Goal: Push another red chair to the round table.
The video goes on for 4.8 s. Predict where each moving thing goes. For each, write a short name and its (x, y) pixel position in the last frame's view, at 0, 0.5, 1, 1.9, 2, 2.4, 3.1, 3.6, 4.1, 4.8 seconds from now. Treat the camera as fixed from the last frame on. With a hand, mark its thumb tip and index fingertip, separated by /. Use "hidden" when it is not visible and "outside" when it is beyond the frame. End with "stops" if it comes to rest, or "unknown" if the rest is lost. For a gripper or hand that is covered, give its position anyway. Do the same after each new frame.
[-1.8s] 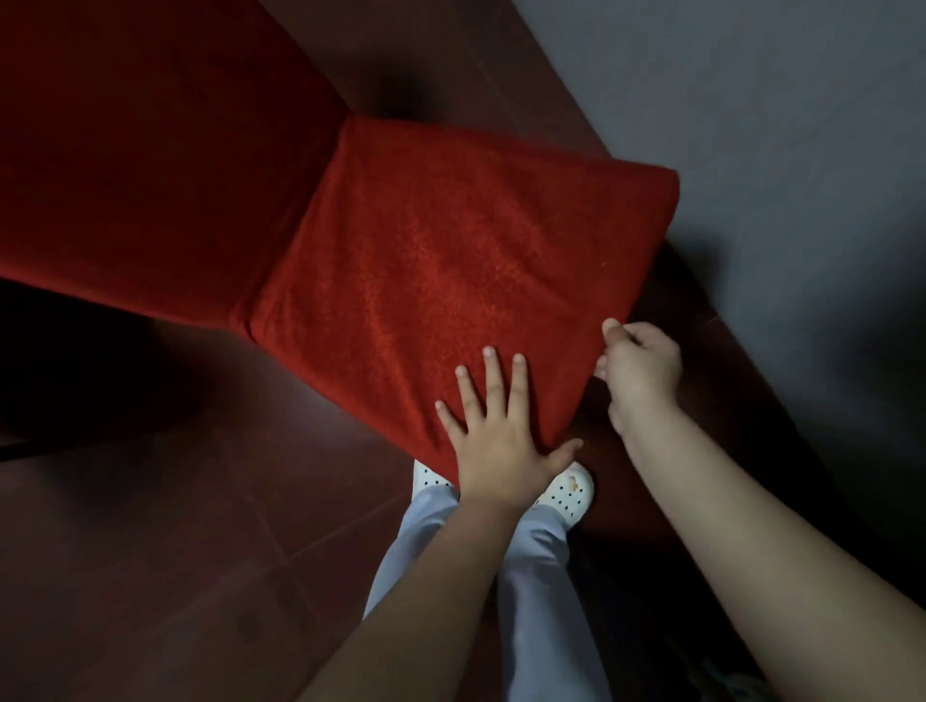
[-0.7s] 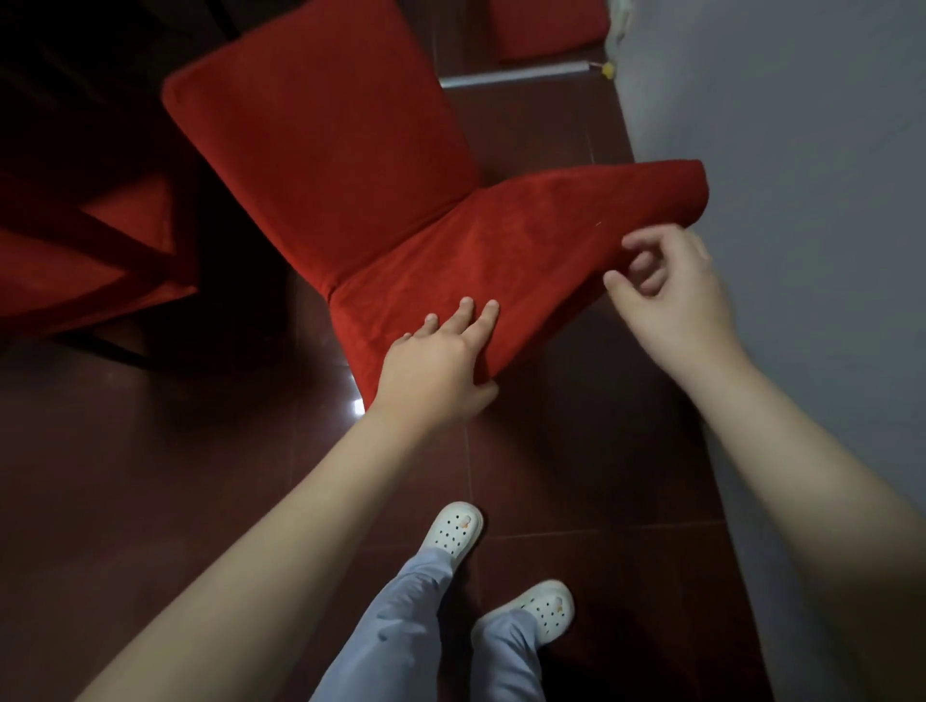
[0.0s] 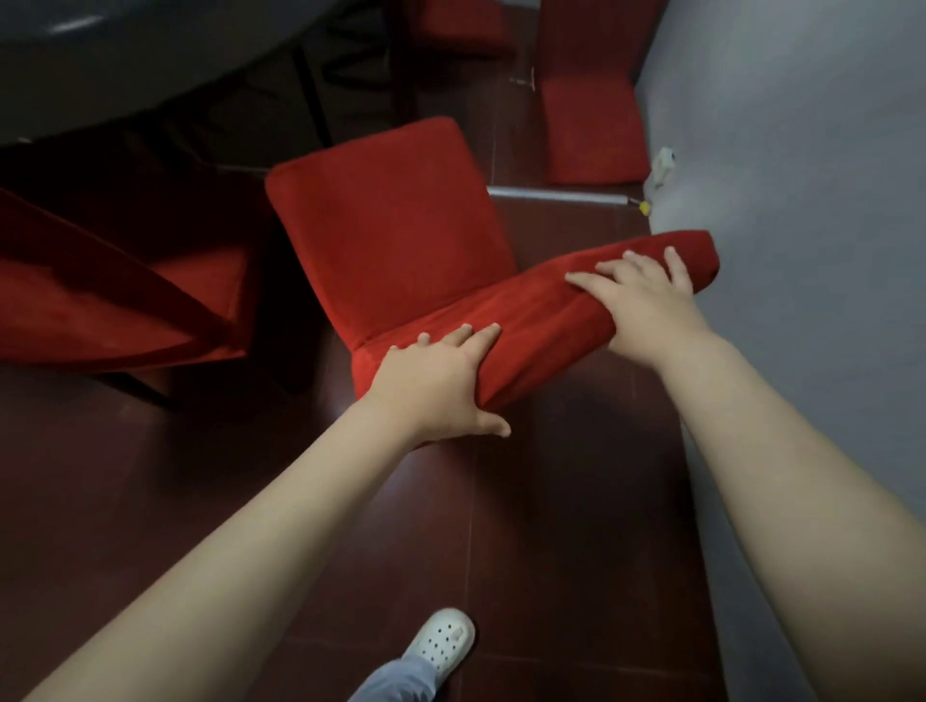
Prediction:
red covered chair: (470, 308) (457, 286) (490, 284) (446, 196) (435, 181) (405, 151) (414, 137) (418, 113) (413, 91) outside
left hand: (507, 424)/(498, 316) (481, 371)/(489, 291) (485, 365)/(482, 286) (417, 219)/(403, 172) (405, 197)/(394, 154) (377, 141)/(366, 107) (377, 128)/(352, 108) (376, 133)/(311, 108) (368, 121)/(304, 100) outside
right hand: (585, 335)/(568, 266) (564, 321)/(551, 252) (567, 329)/(538, 259) (499, 199)/(482, 147) (486, 177)/(470, 128) (453, 128)/(441, 86) (452, 122)/(438, 74) (455, 92)/(471, 55) (445, 68)/(475, 39) outside

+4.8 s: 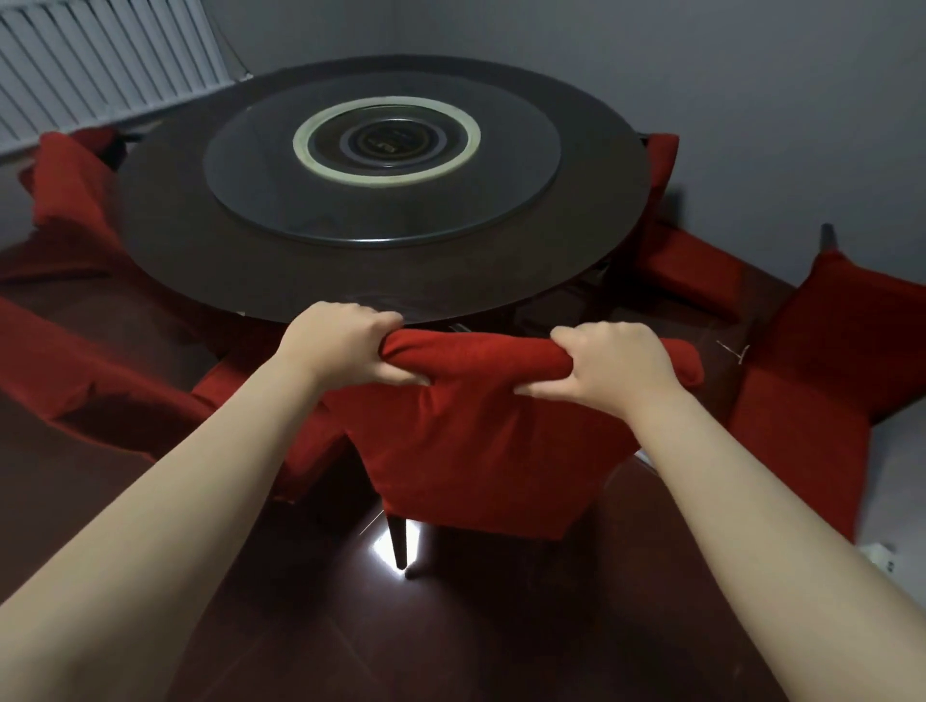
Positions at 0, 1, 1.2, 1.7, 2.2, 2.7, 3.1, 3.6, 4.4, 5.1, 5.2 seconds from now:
red covered chair: (485, 434) (509, 272) (521, 255) (550, 221) (538, 209) (534, 215) (532, 221) (535, 226) (544, 216) (556, 215) (562, 216)
left hand: (427, 385)/(382, 342) (472, 194)/(420, 180) (481, 177)/(429, 168) (502, 153)/(447, 149) (495, 139)/(440, 139) (493, 139)/(438, 140) (492, 143)/(438, 156) (498, 155)/(441, 169) (515, 162)/(459, 174) stops
right hand: (516, 391)/(573, 362) (539, 190)/(574, 188) (546, 174)/(568, 172) (558, 140)/(577, 140) (550, 126)/(570, 130) (548, 126)/(567, 128) (549, 121)/(555, 136) (557, 133)/(570, 145) (565, 143)/(576, 142) (564, 148)/(582, 136) (579, 149)/(579, 140)

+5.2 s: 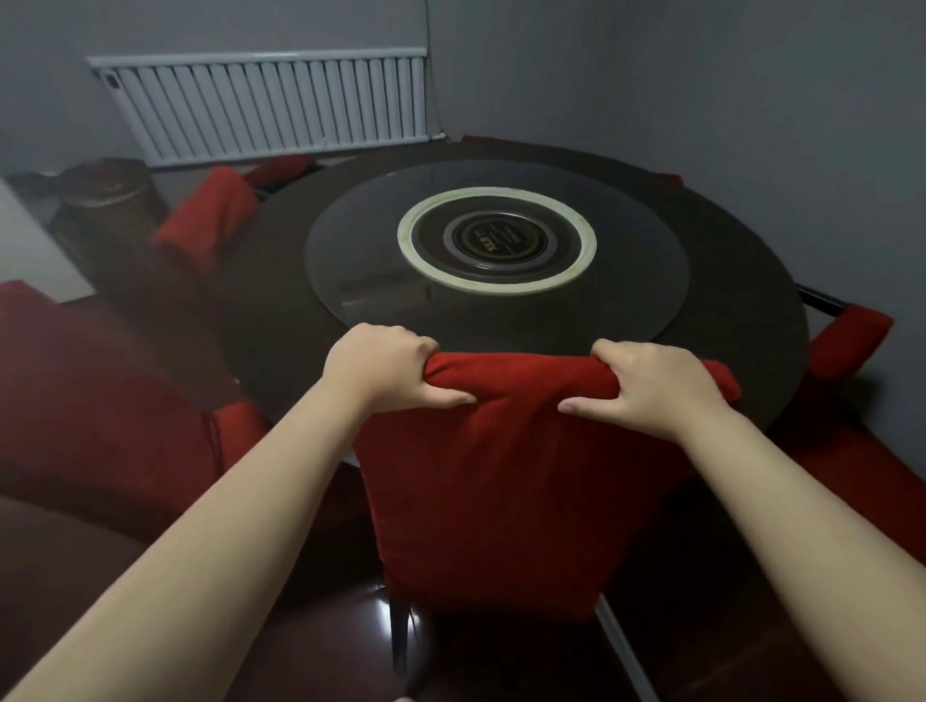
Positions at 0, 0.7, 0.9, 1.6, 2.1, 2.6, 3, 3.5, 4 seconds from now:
red covered chair: (514, 489) (495, 508) (494, 504) (502, 602) (506, 645) (428, 643) (390, 686) outside (347, 696)
left hand: (475, 399)/(413, 368) (442, 421)/(394, 379) (452, 418)/(394, 384) (454, 502)/(386, 468) (430, 530)/(368, 492) (395, 542)/(337, 500) (365, 593)/(314, 545) (339, 639)/(286, 586) (332, 618)/(283, 565)
right hand: (568, 410)/(603, 376) (566, 436)/(636, 420) (572, 430)/(642, 414) (586, 514)/(660, 489) (569, 563)/(648, 539) (531, 582)/(613, 564) (502, 638)/(585, 622) (467, 701)/(557, 672) (469, 671)/(552, 645)

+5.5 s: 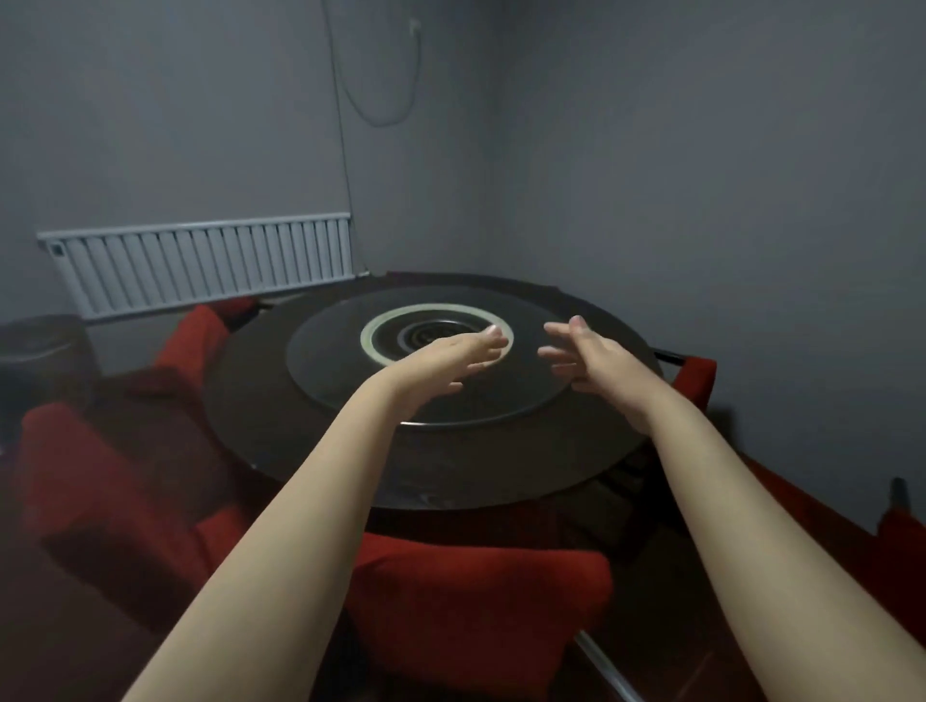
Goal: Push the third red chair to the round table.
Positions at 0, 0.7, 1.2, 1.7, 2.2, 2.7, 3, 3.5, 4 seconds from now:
left hand: (498, 327)/(509, 341) (738, 276)/(742, 266) outside outside outside outside outside outside outside
right hand: (568, 318)/(538, 327) outside outside outside outside outside outside outside outside

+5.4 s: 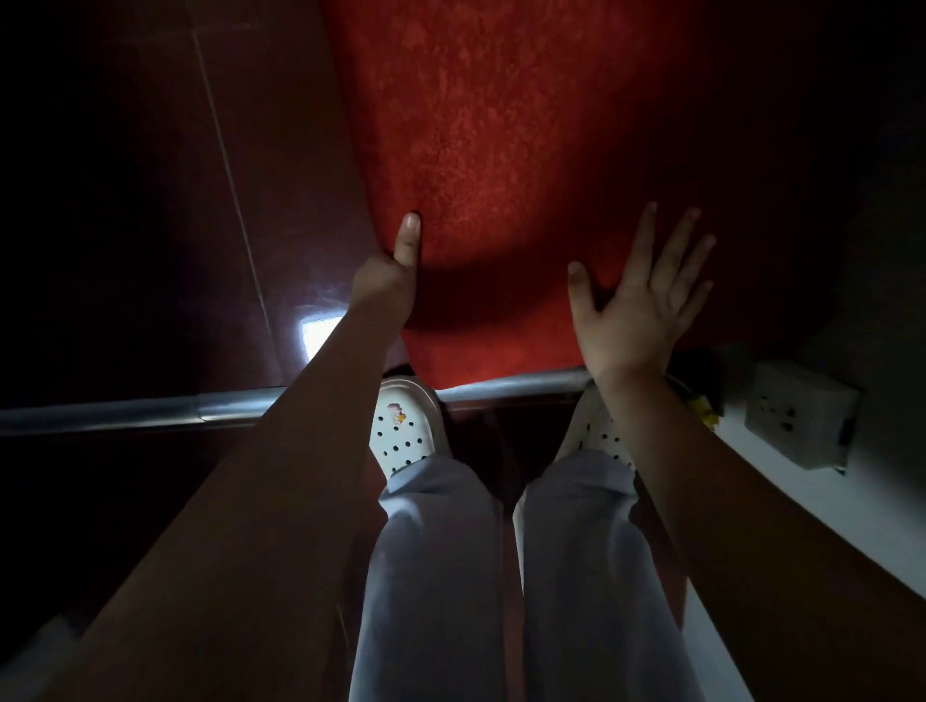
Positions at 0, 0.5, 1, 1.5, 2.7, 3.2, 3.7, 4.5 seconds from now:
red covered chair: (557, 130) outside hidden hidden hidden hidden hidden hidden
left hand: (408, 213)/(389, 246) (355, 115)/(350, 211) unknown
right hand: (575, 259)/(655, 207) (657, 238)/(761, 127) unknown

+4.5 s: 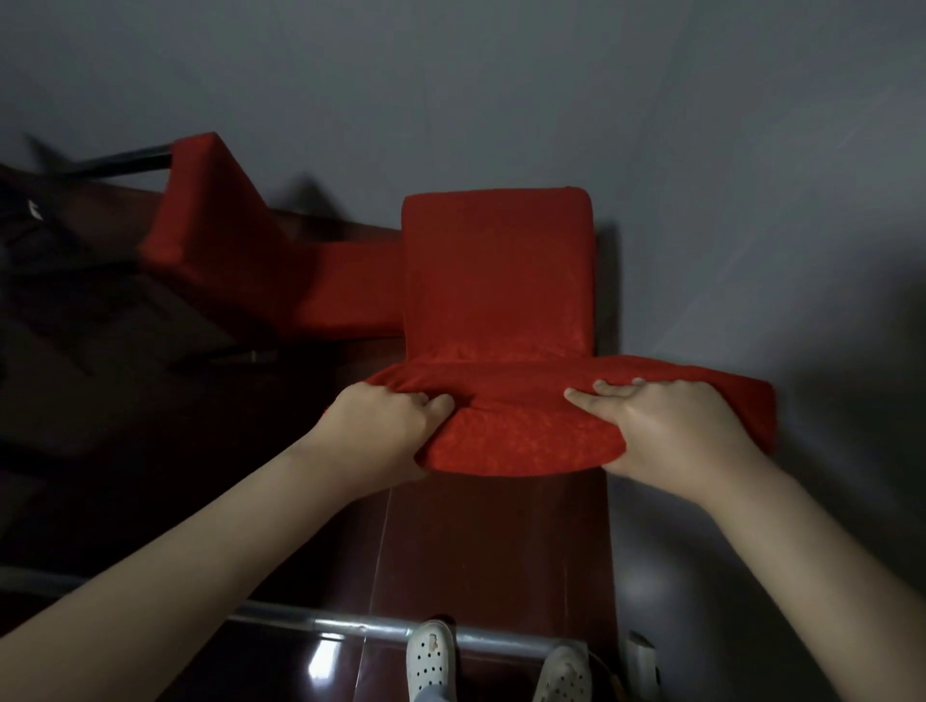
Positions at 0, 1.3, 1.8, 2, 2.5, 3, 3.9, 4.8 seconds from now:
red covered chair: (521, 394) (508, 350) (505, 412) (504, 435) (527, 481) (535, 474) (532, 380) (467, 167)
left hand: (428, 459)/(434, 410) (434, 399)/(459, 324) (419, 468)/(449, 386) (422, 497)/(451, 407) (435, 544)/(468, 441) (452, 537)/(465, 428) (447, 394)/(409, 315) (385, 40)/(320, 3)
right hand: (571, 450)/(550, 381) (577, 406)/(546, 324) (579, 476)/(544, 381) (589, 506)/(547, 405) (634, 541)/(573, 430) (628, 520)/(574, 403) (619, 367)/(591, 304) (535, 38)/outside

